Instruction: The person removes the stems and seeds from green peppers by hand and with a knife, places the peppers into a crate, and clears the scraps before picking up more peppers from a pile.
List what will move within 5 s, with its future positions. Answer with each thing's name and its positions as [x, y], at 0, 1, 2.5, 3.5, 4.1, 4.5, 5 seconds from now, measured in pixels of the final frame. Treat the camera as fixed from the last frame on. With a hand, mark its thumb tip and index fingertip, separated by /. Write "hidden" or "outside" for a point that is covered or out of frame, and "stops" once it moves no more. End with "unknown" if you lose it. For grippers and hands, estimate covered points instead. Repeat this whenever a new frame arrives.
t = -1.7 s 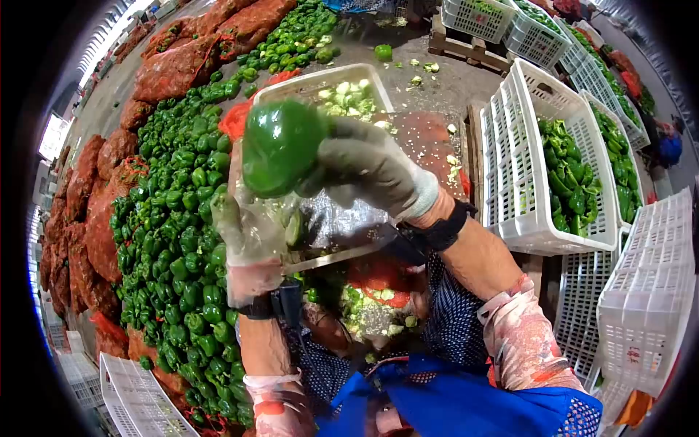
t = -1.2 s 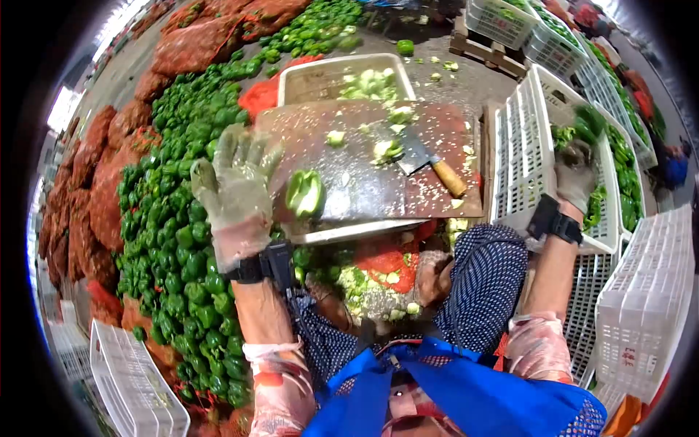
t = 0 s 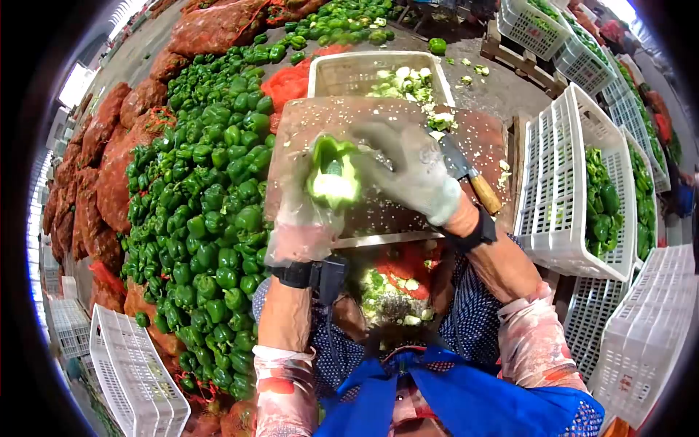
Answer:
green pepper half: [334, 172] [329, 169] [520, 99] [597, 187] hidden hidden hidden
left hand: [304, 158]/[325, 140] [328, 165]/[339, 143] [359, 150]/[376, 136] [383, 151]/[387, 151] [135, 311]/[148, 282] [239, 378]/[244, 374] [266, 384]/[268, 378]
right hand: [357, 165]/[353, 137] [370, 212]/[361, 191] [537, 115]/[524, 104] [607, 181]/[611, 189] [592, 125]/[587, 121] [560, 116]/[548, 109] [401, 193]/[394, 172]

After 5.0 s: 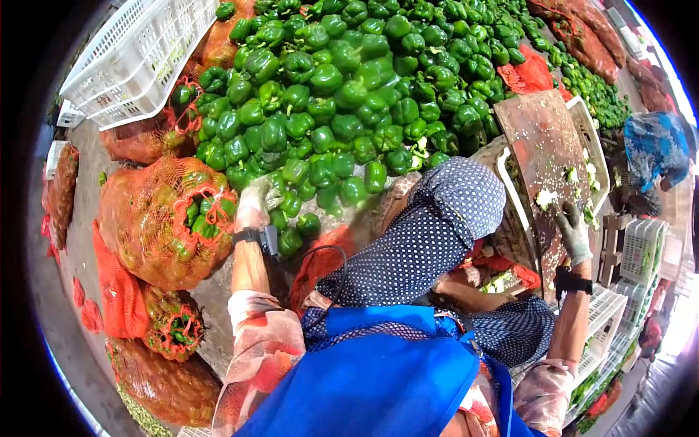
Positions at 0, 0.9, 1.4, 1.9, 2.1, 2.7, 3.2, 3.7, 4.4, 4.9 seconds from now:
left hand: [265, 178]/[271, 176] [304, 139]/[308, 130] [344, 175]/[334, 161] [338, 89]/[340, 82] [295, 160]/[293, 154] [313, 162]/[310, 161] [296, 203]/[287, 196] [301, 200]/[291, 194] [321, 158]/[313, 146] [311, 176]/[304, 158]
right hand: [560, 216]/[565, 203] [547, 214]/[555, 199] [547, 216]/[556, 200] [546, 217]/[556, 201] [547, 218]/[555, 203] [545, 218]/[555, 204] [545, 219]/[554, 204] [545, 219]/[554, 204] [545, 219]/[556, 204] [537, 191]/[552, 177]

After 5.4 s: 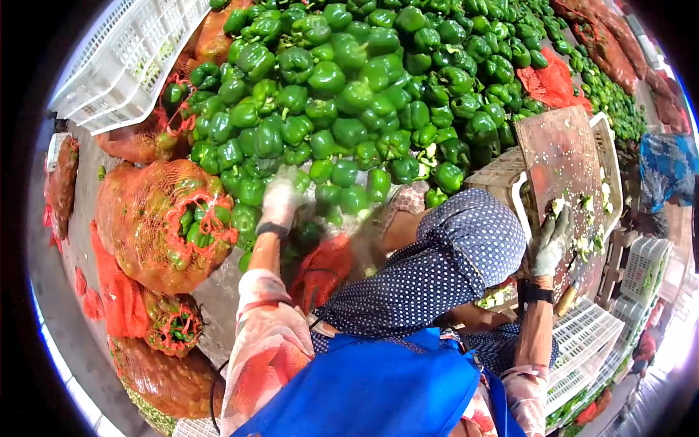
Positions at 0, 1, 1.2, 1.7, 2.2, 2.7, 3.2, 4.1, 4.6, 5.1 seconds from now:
whole green bell pepper: hidden hidden hidden hidden [271, 226] [271, 226] [271, 226] [271, 226] [283, 211] [298, 213]
left hand: [304, 195]/[296, 167] [323, 170]/[321, 163] [332, 170]/[326, 169] [286, 150]/[298, 135] [286, 259]/[289, 256] [320, 208]/[314, 197] [362, 221]/[357, 216] [243, 271]/[238, 256] [252, 238]/[264, 233] [276, 207]/[277, 196]

